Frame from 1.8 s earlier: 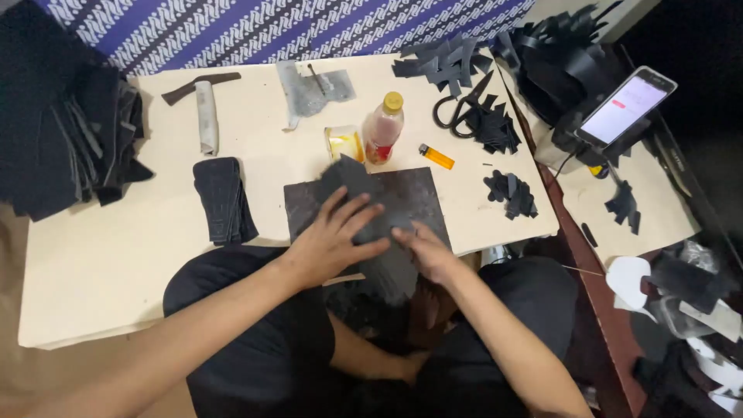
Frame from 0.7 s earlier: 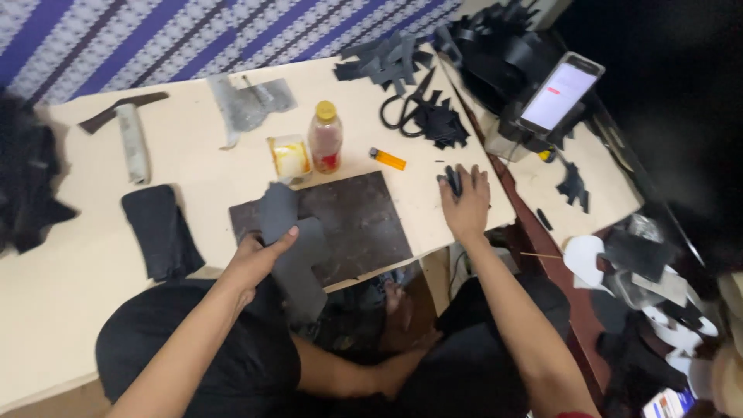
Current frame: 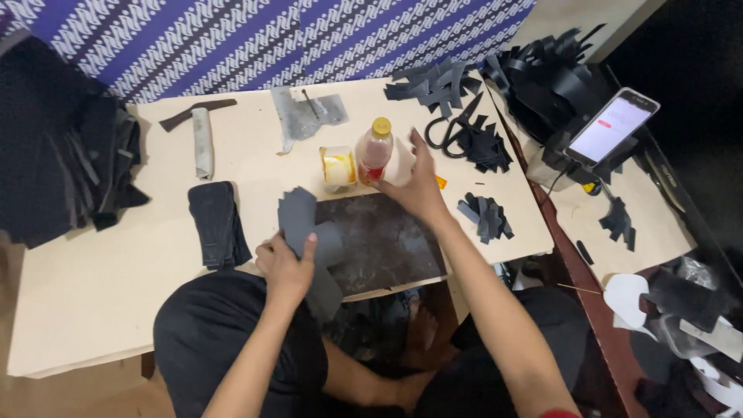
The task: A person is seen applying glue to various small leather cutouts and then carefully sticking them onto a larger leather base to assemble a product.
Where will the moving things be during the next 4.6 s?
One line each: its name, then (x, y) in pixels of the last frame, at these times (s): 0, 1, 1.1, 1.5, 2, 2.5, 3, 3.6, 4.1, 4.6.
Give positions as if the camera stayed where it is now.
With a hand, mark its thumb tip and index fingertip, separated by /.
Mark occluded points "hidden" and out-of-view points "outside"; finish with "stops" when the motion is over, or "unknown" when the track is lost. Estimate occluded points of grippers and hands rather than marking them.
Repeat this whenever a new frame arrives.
small white glue tub: (338, 167) (403, 190) (431, 215) (462, 225) stops
stack of dark gray leather cutouts: (309, 252) (306, 245) (306, 245) (306, 245) (319, 254) (317, 252) (331, 219) stops
dark gray T-shaped leather cutout: hidden hidden hidden hidden hidden hidden (350, 215) (404, 213) (393, 224) (395, 221)
left hand: (310, 237)/(279, 234) (406, 224)/(389, 164) (427, 245)/(427, 190) (452, 255)/(448, 207) (327, 226)/(283, 213) (324, 244)/(286, 226) (356, 191)/(337, 161) (417, 234)/(415, 235) (406, 234)/(407, 234) (414, 232)/(415, 233)
right hand: (374, 185)/(416, 129) (454, 158)/(464, 115) (479, 174)/(479, 140) (486, 241)/(475, 224) (441, 250)/(450, 235) (462, 253)/(466, 254) (466, 250)/(474, 248) (456, 255)/(454, 231) (444, 252)/(432, 234) (445, 251)/(426, 235)

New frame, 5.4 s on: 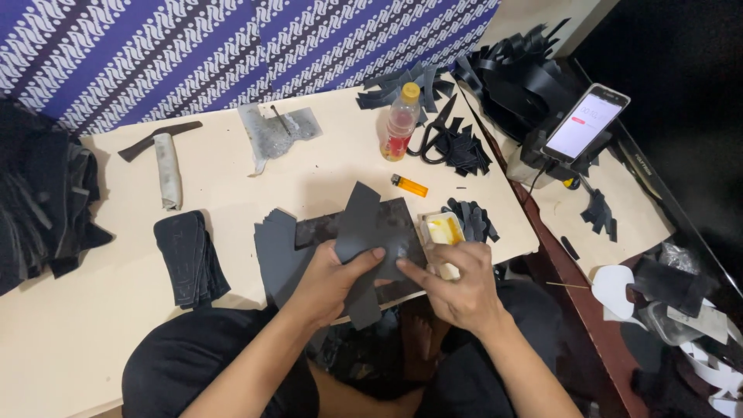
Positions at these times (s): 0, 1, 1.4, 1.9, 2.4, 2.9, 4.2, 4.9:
dark gray T-shaped leather cutout: (369, 252) (343, 158) stops
dark gray T-shaped leather cutout: hidden hidden hidden hidden (293, 260) (303, 252) (365, 263) (367, 257)
left hand: (388, 248)/(387, 248) (351, 150)/(334, 143) (331, 170)/(325, 167) (327, 165)/(319, 158) (317, 269)/(261, 256) (331, 234)/(329, 227) (382, 247)/(377, 233) (386, 246)/(381, 236)
right hand: (429, 268)/(404, 272) (474, 226)/(478, 203) (475, 223)/(477, 204) (456, 245)/(457, 227) (427, 258)/(432, 237) (446, 260)/(446, 255) (418, 278)/(402, 260) (423, 265)/(398, 252)

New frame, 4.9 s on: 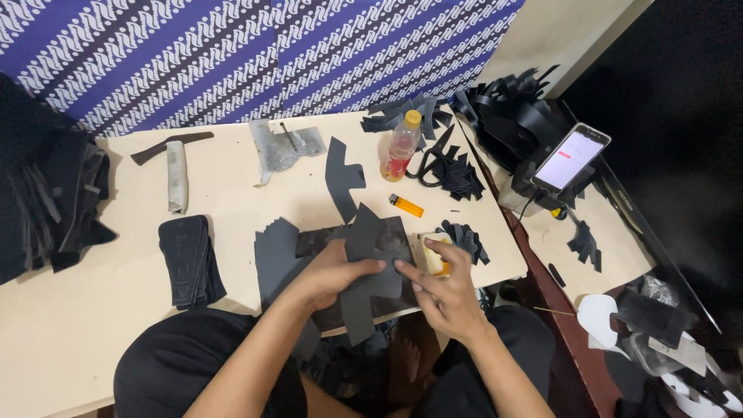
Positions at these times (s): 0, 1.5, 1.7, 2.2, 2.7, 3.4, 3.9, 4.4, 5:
dark gray T-shaped leather cutout: (367, 268) (341, 179) (342, 177) (343, 177) (342, 179) (352, 180) stops
dark gray T-shaped leather cutout: hidden hidden hidden hidden hidden (292, 273) (296, 273) (341, 246) (368, 277)
left hand: (386, 259)/(381, 250) (339, 167)/(329, 166) (338, 172)/(326, 172) (340, 167)/(331, 166) (342, 172)/(319, 170) (305, 280)/(250, 267) (302, 284)/(276, 276) (362, 244)/(371, 230) (384, 271)/(388, 273)
right hand: (420, 279)/(397, 265) (468, 253)/(462, 235) (470, 252)/(466, 234) (467, 254)/(463, 236) (467, 253)/(465, 234) (425, 273)/(427, 263) (445, 287)/(447, 273) (440, 287)/(449, 284) (418, 287)/(402, 272)

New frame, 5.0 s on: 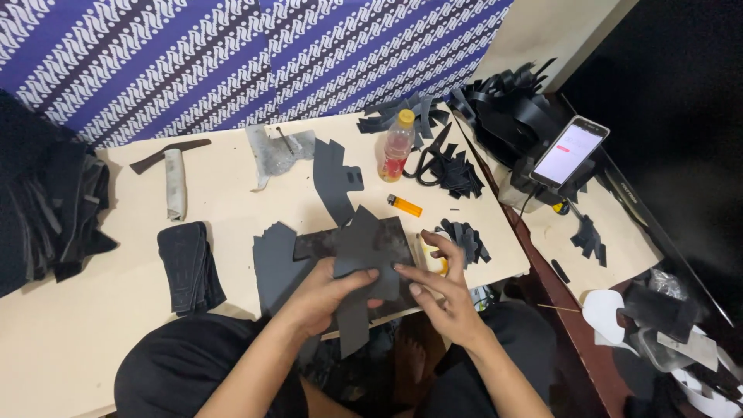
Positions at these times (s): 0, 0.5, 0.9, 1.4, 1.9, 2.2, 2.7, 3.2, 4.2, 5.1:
dark gray T-shaped leather cutout: (363, 275) (364, 273) (363, 271) (365, 277) (322, 181) (328, 181) (330, 180) (332, 181) (338, 184) (338, 184)
dark gray T-shaped leather cutout: hidden hidden hidden hidden hidden hidden hidden hidden (291, 280) (379, 277)
left hand: (378, 269)/(383, 271) (376, 270)/(382, 266) (375, 264)/(384, 262) (378, 270)/(383, 274) (324, 173)/(308, 156) (323, 177)/(306, 162) (324, 178)/(315, 171) (313, 184)/(302, 176) (305, 293)/(271, 277) (397, 266)/(401, 258)
right hand: (413, 284)/(397, 269) (426, 281)/(409, 270) (420, 279)/(395, 268) (426, 284)/(397, 280) (459, 252)/(456, 230) (462, 253)/(459, 233) (463, 252)/(460, 232) (446, 261)/(448, 245) (441, 285)/(444, 272) (435, 293)/(420, 274)

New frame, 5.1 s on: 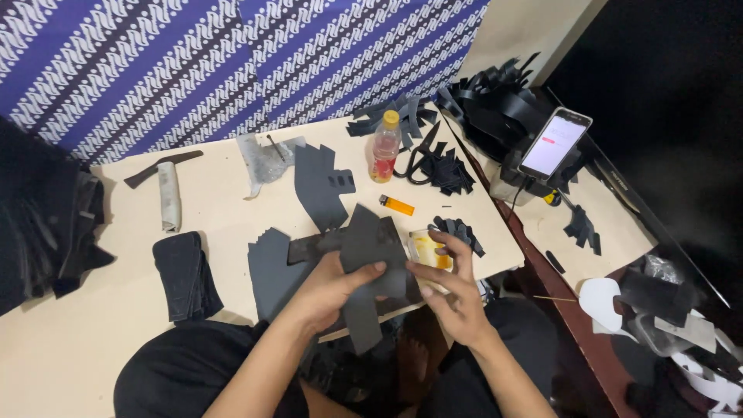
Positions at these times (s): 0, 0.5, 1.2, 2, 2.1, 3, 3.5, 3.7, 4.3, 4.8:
dark gray T-shaped leather cutout: (369, 273) (362, 259) (364, 258) (296, 185) (299, 183) (311, 186) stops
dark gray T-shaped leather cutout: hidden hidden hidden hidden hidden hidden hidden (286, 282) (288, 273) (359, 270)
left hand: (386, 261)/(391, 253) (388, 260)/(390, 258) (383, 256)/(388, 259) (307, 179)/(290, 172) (305, 173)/(295, 167) (309, 187)/(280, 180) (307, 282)/(256, 278) (304, 290)/(256, 286) (311, 263)/(302, 254) (378, 264)/(376, 256)
right hand: (424, 285)/(409, 267) (418, 282)/(399, 267) (421, 280)/(404, 279) (451, 256)/(451, 235) (451, 254)/(449, 233) (436, 253)/(437, 232) (415, 265)/(421, 256) (427, 269)/(431, 257) (435, 284)/(445, 277) (420, 282)/(408, 266)

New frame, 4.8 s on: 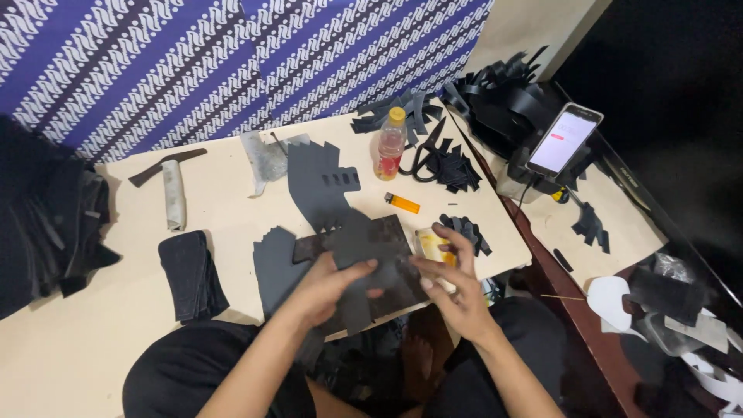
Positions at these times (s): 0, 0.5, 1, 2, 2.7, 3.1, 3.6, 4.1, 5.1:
dark gray T-shaped leather cutout: (362, 267) (367, 275) (366, 271) (365, 272) (292, 180) (302, 189) stops
left hand: (382, 260)/(379, 253) (387, 268)/(391, 261) (385, 268)/(389, 260) (383, 272)/(387, 261) (298, 173)/(280, 159) (299, 187)/(286, 181) (302, 188)/(286, 182) (314, 200)/(284, 208) (320, 245)/(313, 224)
right hand: (424, 279)/(412, 263) (413, 279)/(395, 267) (417, 278)/(394, 265) (428, 281)/(399, 276) (454, 254)/(450, 234) (456, 253)/(450, 234) (455, 254)/(448, 236) (416, 268)/(432, 251) (439, 278)/(449, 270)

